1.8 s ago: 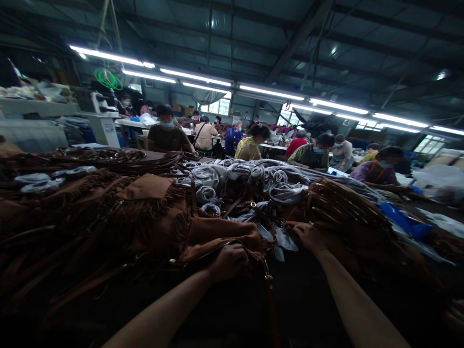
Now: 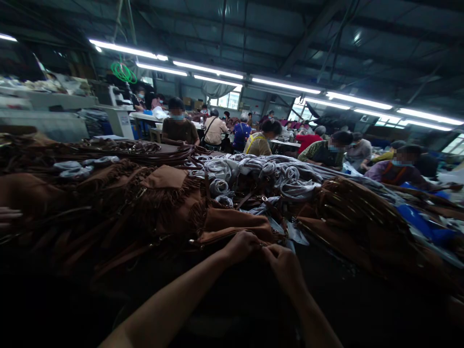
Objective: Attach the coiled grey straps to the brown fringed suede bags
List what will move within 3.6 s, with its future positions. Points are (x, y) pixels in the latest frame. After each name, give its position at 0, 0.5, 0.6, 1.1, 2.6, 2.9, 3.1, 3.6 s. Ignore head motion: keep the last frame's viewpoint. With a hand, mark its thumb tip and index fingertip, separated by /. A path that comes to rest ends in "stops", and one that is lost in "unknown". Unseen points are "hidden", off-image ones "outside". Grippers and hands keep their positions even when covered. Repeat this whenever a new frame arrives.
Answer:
coiled grey strap: (224, 202) (224, 202) (224, 202) (224, 202) (228, 187) (238, 188) (221, 223) (213, 222)
left hand: (259, 247)/(263, 248) (261, 247)/(261, 249) (262, 247)/(261, 248) (256, 241)/(257, 243) (233, 173)/(230, 178) (235, 194)/(232, 193) (212, 230)/(218, 225) (236, 245)/(248, 244)
right hand: (265, 247)/(264, 252) (261, 250)/(260, 253) (262, 250)/(261, 250) (260, 242)/(258, 242) (257, 242)/(255, 241) stops

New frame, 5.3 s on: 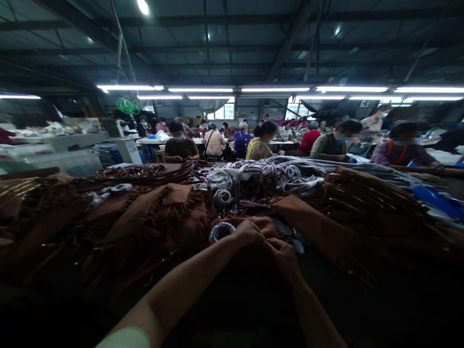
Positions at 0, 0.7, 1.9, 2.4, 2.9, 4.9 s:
brown fringed suede bag: (250, 235) (250, 235) (243, 239) (244, 238) (239, 241) (244, 235)
right hand: (264, 242)/(263, 244) (285, 222)/(284, 220) (272, 232)/(268, 232) (270, 241)/(270, 245) unknown

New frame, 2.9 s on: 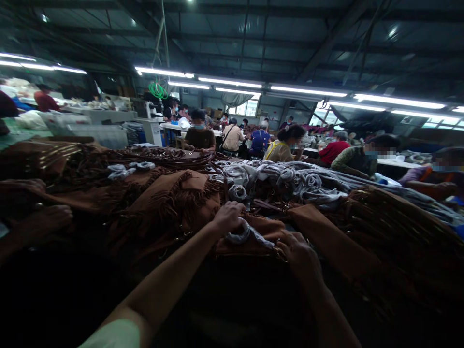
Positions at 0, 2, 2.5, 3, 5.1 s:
brown fringed suede bag: (252, 238) (258, 234) (258, 233) (257, 232) (365, 218)
left hand: (247, 223)/(250, 214) (225, 241)/(223, 234) (225, 244)/(226, 239) (219, 235)/(220, 235) unknown

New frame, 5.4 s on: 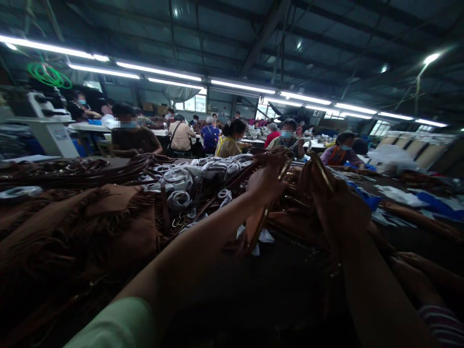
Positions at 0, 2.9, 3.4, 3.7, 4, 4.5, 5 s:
brown fringed suede bag: (40, 230) (40, 230) (38, 228) (73, 216) (139, 238) (175, 248) (194, 247)
left hand: (283, 183)/(282, 173) (130, 245)/(131, 241) (40, 245)/(20, 241) (77, 214)/(75, 214) (140, 243)/(145, 250) (192, 295)/(192, 299) (122, 276)/(121, 267)

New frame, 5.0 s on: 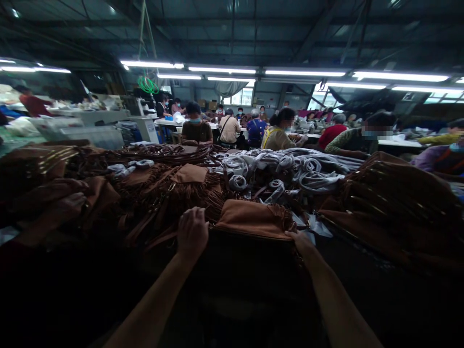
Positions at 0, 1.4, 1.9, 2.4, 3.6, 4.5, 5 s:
brown fringed suede bag: (254, 220) (252, 210) (251, 210) (255, 213) (255, 215) (251, 214) (250, 214)
right hand: (285, 231)/(282, 234) (277, 218)/(274, 215) (280, 221)/(274, 214) (277, 230)/(273, 225) unknown

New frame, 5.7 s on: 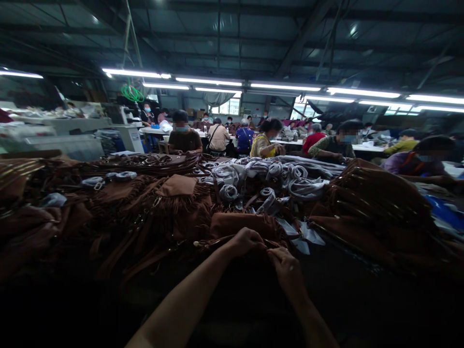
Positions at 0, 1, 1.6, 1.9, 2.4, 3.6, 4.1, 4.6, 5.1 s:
brown fringed suede bag: (244, 229) (245, 227) (245, 226) (254, 228) (257, 230) (256, 230) (250, 228) stops
coiled grey strap: (228, 193) (228, 193) (233, 190) (232, 224) (223, 223) (227, 227) stops
right hand: (269, 251)/(265, 252) (263, 234)/(261, 234) (265, 236)/(262, 237) (266, 237)/(263, 237) (268, 237)/(264, 237) (280, 234)/(273, 238) (275, 223)/(277, 215) (273, 221)/(272, 220) (267, 230)/(265, 228)

